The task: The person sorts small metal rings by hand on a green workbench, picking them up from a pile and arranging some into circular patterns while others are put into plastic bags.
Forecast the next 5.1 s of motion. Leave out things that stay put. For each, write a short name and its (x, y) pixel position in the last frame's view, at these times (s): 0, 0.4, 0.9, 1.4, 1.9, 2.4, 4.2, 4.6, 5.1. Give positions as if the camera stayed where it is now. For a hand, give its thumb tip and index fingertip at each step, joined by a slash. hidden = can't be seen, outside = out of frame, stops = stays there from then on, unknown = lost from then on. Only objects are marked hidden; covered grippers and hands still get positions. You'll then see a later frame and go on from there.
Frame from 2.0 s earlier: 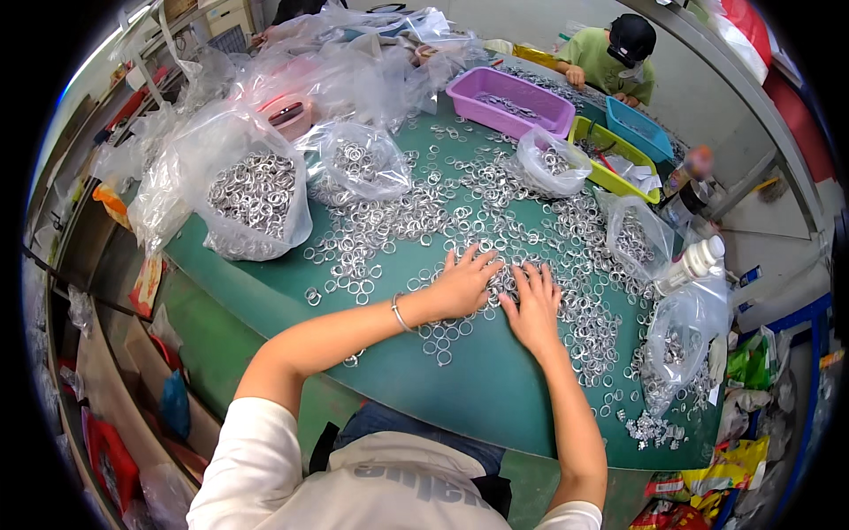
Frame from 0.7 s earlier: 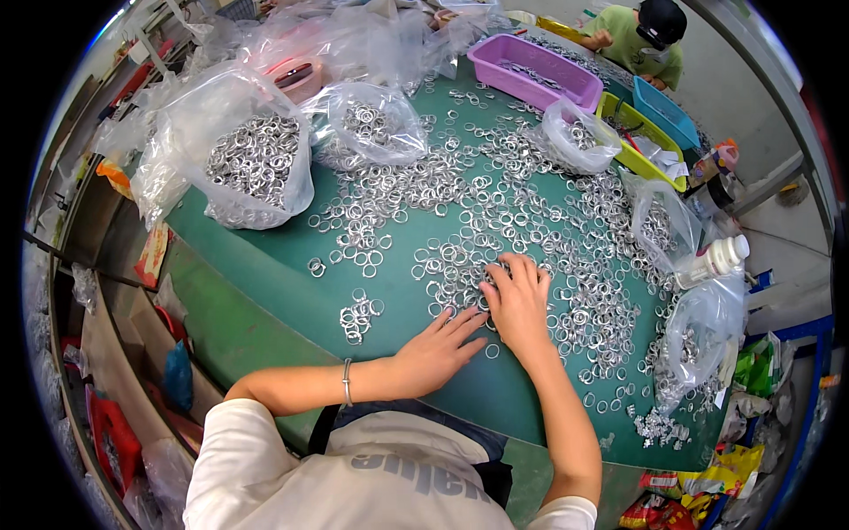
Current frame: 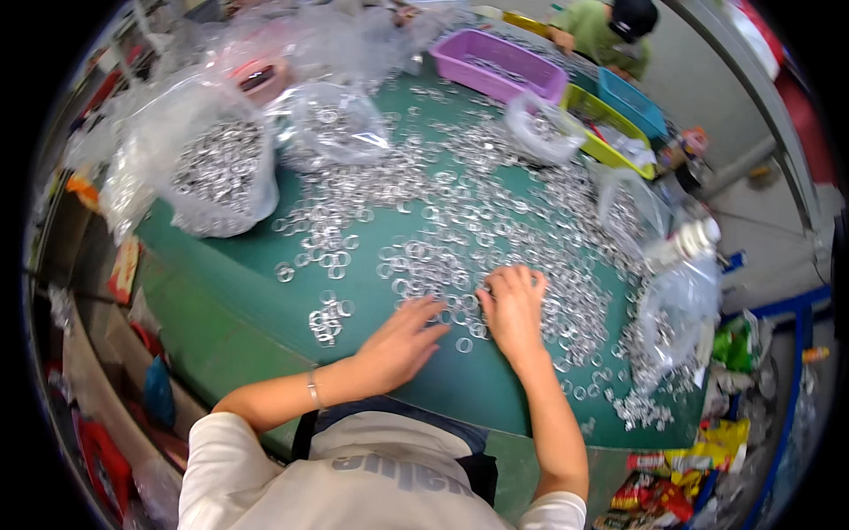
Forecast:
left hand: (431, 348)/(449, 329) (430, 353)/(448, 335) (429, 351)/(446, 332) (442, 355)/(464, 337) (429, 344)/(450, 327) (431, 352)/(448, 335) (450, 390)/(479, 368) (453, 363)/(486, 338) (435, 378)/(472, 353)
right hand: (480, 294)/(487, 285) (513, 303)/(506, 283) (655, 326)/(660, 315) (541, 333)/(545, 312) (604, 366)/(607, 361) (614, 359)/(616, 357) (519, 353)/(521, 342) (516, 350)/(515, 339) (486, 337)/(481, 314)

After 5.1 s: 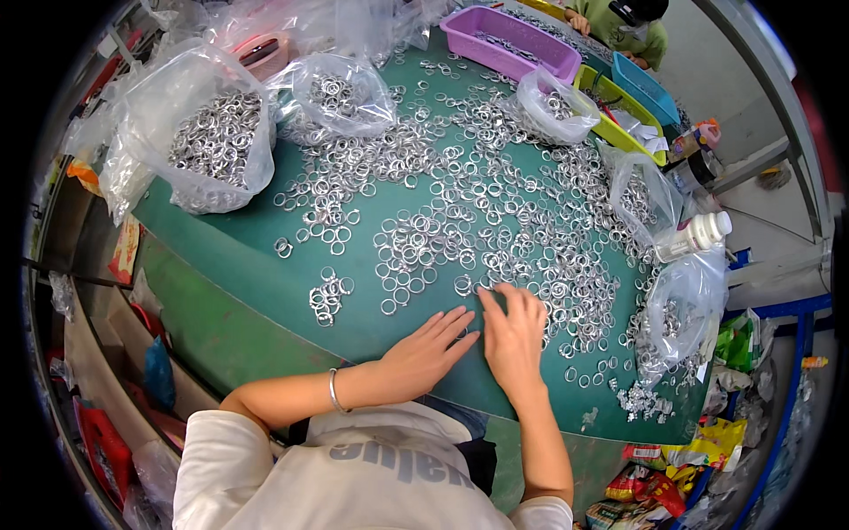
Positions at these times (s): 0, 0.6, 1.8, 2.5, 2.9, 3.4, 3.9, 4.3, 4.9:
bunch of silver metal rings: (421, 252) (421, 252) (405, 230) (405, 245) (405, 245) (405, 245) (398, 243) (390, 234) (390, 234)
left hand: (436, 360)/(475, 335) (435, 377)/(467, 354) (414, 275)/(436, 242) (428, 360)/(467, 339) (454, 259)/(489, 233) (433, 322)/(475, 298) (396, 277)/(422, 244) (437, 313)/(468, 286) (374, 328)/(403, 299)
right hand: (489, 319)/(485, 295) (498, 304)/(500, 286) (497, 286)/(505, 258) (493, 309)/(497, 282) (499, 266)/(513, 237) (508, 268)/(511, 239) (467, 281)/(466, 257) (517, 275)/(523, 261) (490, 244)/(485, 226)

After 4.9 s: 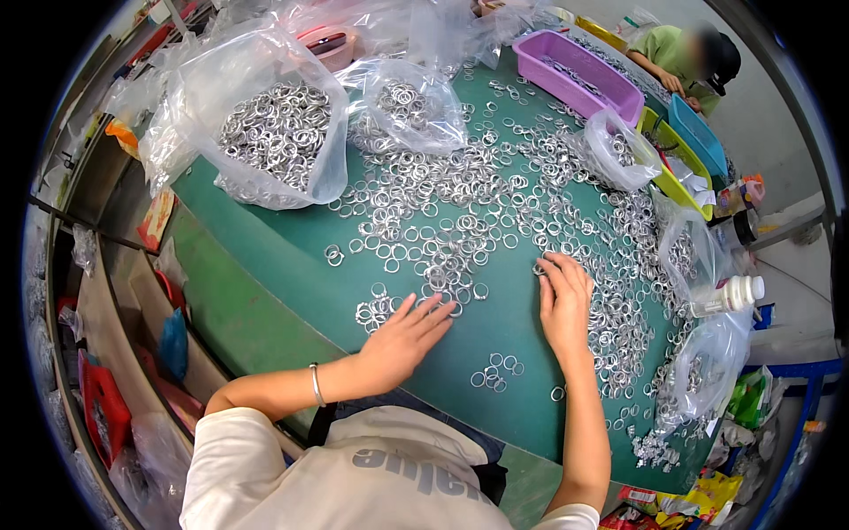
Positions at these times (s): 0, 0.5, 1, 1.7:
left hand: (415, 347)/(450, 323) (435, 354)/(469, 328) (420, 354)/(442, 318) (456, 389)/(489, 367)
right hand: (542, 280)/(541, 262) (522, 278)/(521, 259) (489, 319)/(488, 301) (511, 306)/(507, 283)

